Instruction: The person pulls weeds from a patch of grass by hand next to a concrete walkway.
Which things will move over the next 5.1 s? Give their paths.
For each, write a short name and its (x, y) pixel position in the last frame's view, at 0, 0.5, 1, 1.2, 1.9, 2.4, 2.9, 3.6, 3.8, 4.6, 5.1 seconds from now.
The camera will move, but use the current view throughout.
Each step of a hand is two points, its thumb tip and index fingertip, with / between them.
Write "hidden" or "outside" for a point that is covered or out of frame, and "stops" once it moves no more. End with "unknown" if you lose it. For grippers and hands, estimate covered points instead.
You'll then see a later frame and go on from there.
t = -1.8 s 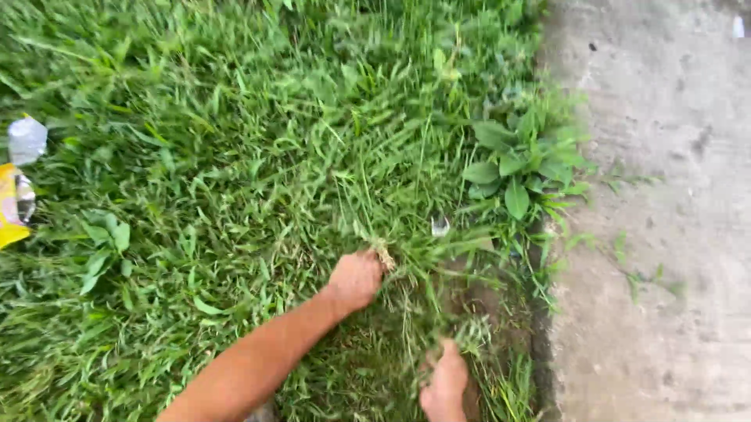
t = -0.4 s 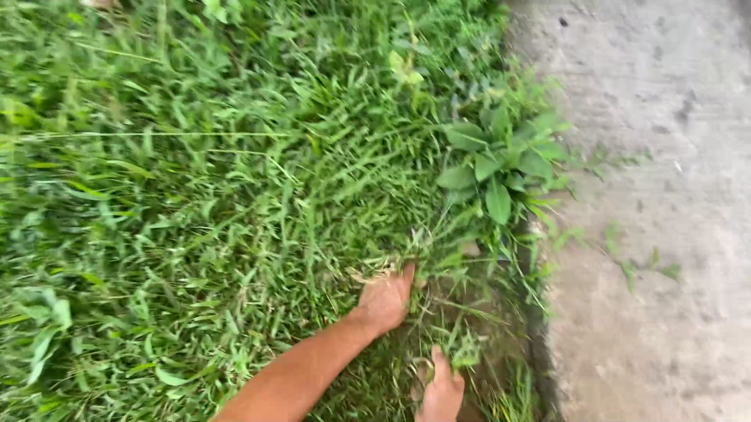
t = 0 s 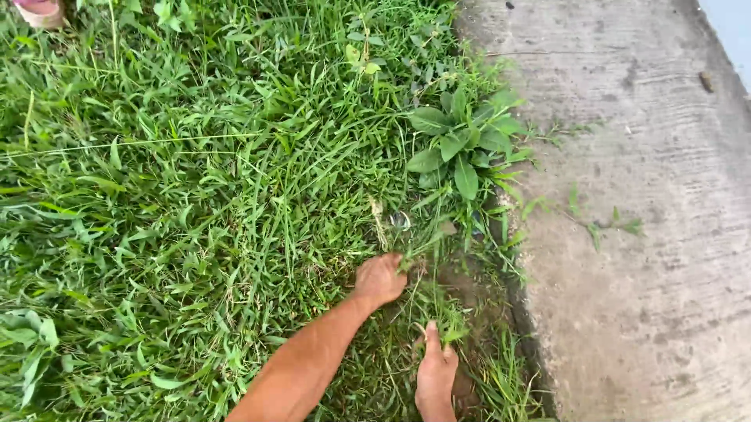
bunch of pulled grass with pale roots: (397, 249) (271, 248) (307, 252) (305, 255) (206, 256) (296, 272) (304, 285) (346, 295) (272, 275) (263, 279) (290, 254)
small clump of pulled grass: (444, 331) (440, 311) stops
handful of green grass blades: hidden hidden hidden hidden hidden (374, 229) (369, 282) (370, 292) (370, 281) (373, 248) (369, 242)
left hand: (394, 278)/(396, 259) (280, 255)/(287, 268) (329, 256)/(325, 261) (323, 268)/(322, 259) (212, 271)/(225, 287) (289, 271)/(305, 268) (313, 305)/(322, 292) (351, 338)/(341, 332) (264, 298)/(272, 288) (271, 295)/(273, 303) (316, 281)/(293, 260)
right hand: (433, 330)/(421, 341) (384, 272)/(400, 251) (403, 230)/(400, 244) (404, 241)/(400, 251) (370, 282)/(388, 259) (379, 225)/(371, 238) (384, 295)/(372, 295) (365, 300)/(387, 314) (366, 308)/(378, 314) (356, 255)/(367, 255) (357, 257)/(357, 263)

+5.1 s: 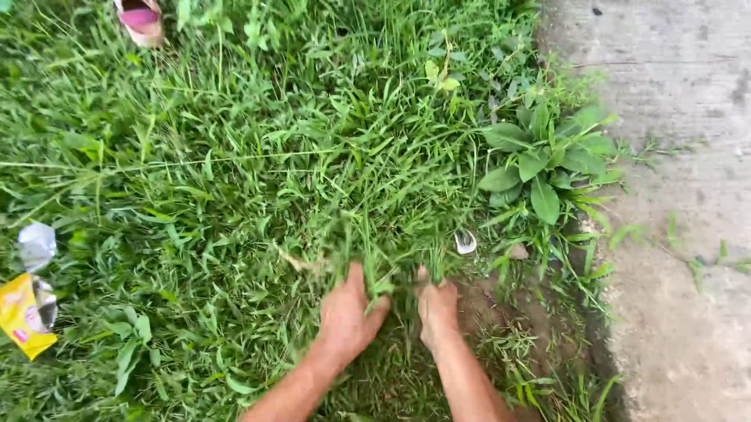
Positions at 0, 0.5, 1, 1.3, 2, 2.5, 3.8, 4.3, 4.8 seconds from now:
bunch of pulled grass with pale roots: (358, 267) (402, 315) (366, 238) (388, 258) (418, 272) (355, 276) (314, 310) (304, 270) (312, 271)
handful of green grass blades: (434, 260) (468, 257) (438, 233) (472, 332) (482, 272) (421, 218) (366, 283) (391, 221) (346, 232)
left hand: (381, 298)/(359, 273) (392, 337)/(387, 340) (375, 256)/(377, 236) (416, 292)/(418, 244) (423, 284)/(426, 265) (333, 312)/(337, 297) (337, 313)/(322, 302) (325, 281)/(321, 278) (339, 271)/(318, 262)
right hand: (421, 275)/(420, 281) (448, 269)/(457, 263) (422, 238)/(424, 254) (464, 324)/(456, 321) (460, 297)/(472, 277) (437, 228)/(460, 234) (363, 288)/(365, 303) (385, 239)/(391, 216) (346, 241)/(345, 233)

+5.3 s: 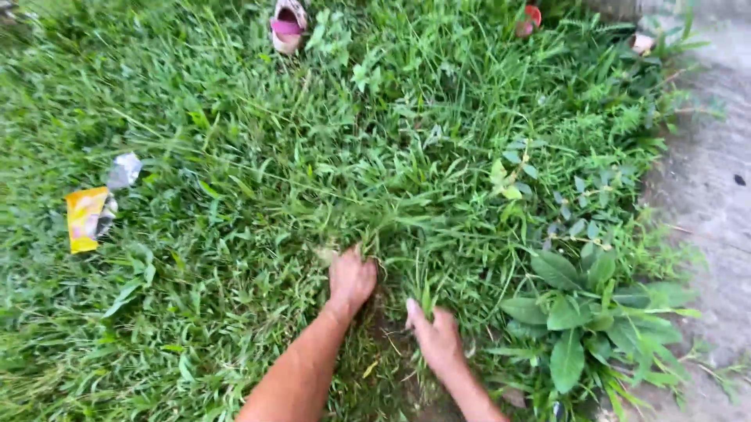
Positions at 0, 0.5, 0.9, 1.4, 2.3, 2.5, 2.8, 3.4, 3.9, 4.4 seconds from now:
bunch of pulled grass with pale roots: (354, 244) (335, 263) (328, 266) (316, 235) (267, 295) (323, 320) (356, 369) outside hidden hidden
handful of green grass blades: (422, 295) (396, 266) (393, 282) (360, 269) (379, 336) (385, 343) hidden hidden hidden hidden
left hand: (371, 263)/(365, 255) (338, 262)/(346, 276) (329, 261)/(344, 270) (330, 230)/(339, 241) (293, 299)/(304, 309) (345, 348)/(336, 341) (357, 418)/(345, 383) outside (367, 343)/(347, 347) (392, 322)/(361, 312)
right hand: (413, 304)/(416, 327) (385, 270)/(396, 282) (383, 286)/(383, 281) (355, 279)/(352, 273) (356, 355)/(356, 351) (377, 352)/(369, 354) (396, 369)/(377, 359) (377, 328)/(387, 307) (407, 349)/(408, 377) (385, 355)/(399, 382)

